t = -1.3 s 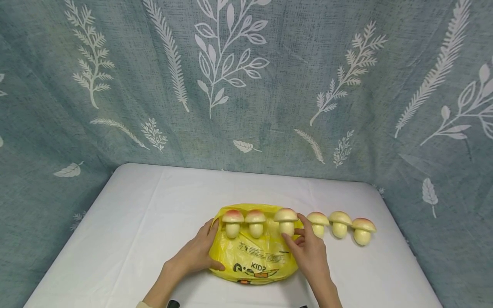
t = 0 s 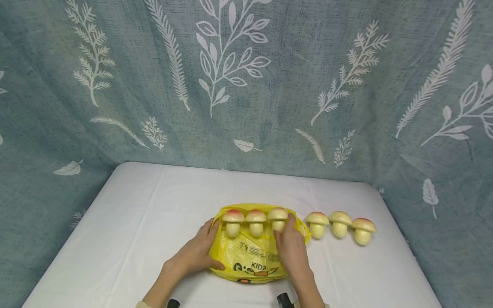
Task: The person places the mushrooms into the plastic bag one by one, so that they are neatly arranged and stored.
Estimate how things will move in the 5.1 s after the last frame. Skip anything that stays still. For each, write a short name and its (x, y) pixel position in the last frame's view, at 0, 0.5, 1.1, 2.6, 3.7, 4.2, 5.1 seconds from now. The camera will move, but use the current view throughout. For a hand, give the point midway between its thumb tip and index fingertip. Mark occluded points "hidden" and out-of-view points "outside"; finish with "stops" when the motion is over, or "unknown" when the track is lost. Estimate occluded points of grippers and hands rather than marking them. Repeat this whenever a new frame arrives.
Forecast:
right hand: (287, 220) (286, 222) (286, 221) (295, 217) (322, 222) stops

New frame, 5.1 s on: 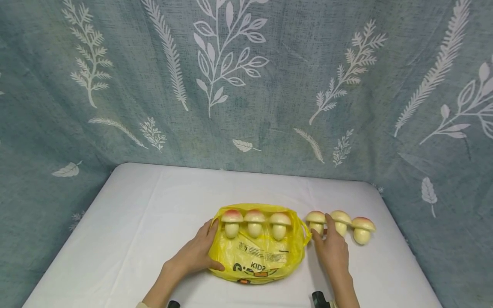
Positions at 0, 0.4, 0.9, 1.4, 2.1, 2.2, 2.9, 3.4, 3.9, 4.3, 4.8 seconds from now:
cream toy mushroom with reddish cap: (317, 222) (317, 223) (318, 222) (320, 220) (313, 222) (312, 222) (306, 221) (301, 223) (287, 228) (275, 231) (258, 233)
right hand: (322, 219) (323, 219) (324, 219) (326, 218) (320, 220) (319, 220) (313, 220) (307, 222) (295, 227) (282, 230) (264, 231)

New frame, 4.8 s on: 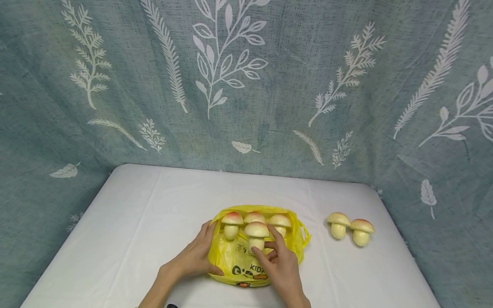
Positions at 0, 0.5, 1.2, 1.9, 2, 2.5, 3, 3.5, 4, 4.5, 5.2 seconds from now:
cream toy mushroom with reddish cap: (257, 235) (240, 242) (230, 251) stops
right hand: (264, 233) (248, 240) (237, 248) (239, 248) (239, 248) (243, 245) (263, 240) (287, 238) (305, 236) (327, 230) (338, 227)

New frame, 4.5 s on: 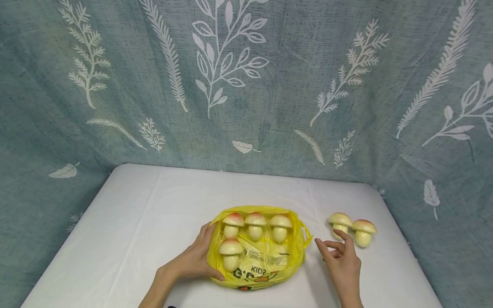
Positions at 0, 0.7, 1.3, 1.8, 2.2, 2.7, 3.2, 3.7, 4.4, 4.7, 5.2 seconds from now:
cream toy mushroom with reddish cap: (340, 224) (340, 224) (340, 224) (342, 224) (341, 223) (338, 223) (339, 226) (338, 225) (329, 226) (319, 227) (300, 230)
right hand: (328, 231) (340, 228) (342, 228) (347, 227) (348, 225) (342, 220) (344, 223) (343, 223) (335, 224) (326, 226) (307, 229)

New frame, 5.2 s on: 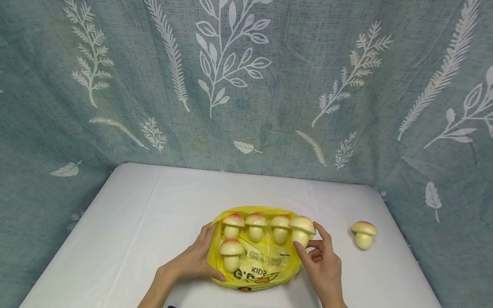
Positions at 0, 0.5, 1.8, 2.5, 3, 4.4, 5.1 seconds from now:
cream toy mushroom with reddish cap: (301, 230) (280, 235) (255, 250) (255, 252) stops
right hand: (308, 230) (286, 234) (259, 247) (261, 250) (262, 250) (288, 242) (336, 238)

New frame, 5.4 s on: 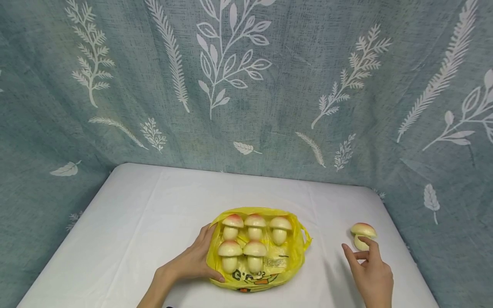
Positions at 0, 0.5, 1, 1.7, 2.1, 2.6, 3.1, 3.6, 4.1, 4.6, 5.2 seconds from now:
cream toy mushroom with reddish cap: (363, 235) (363, 235) (363, 235) (362, 236) (362, 237) (356, 241) (340, 244) (316, 248) (291, 248) (278, 249) (278, 254)
right hand: (354, 238) (371, 239) (370, 234) (367, 232) (366, 235) (360, 238) (345, 242) (321, 247) (295, 247) (283, 247) (282, 252)

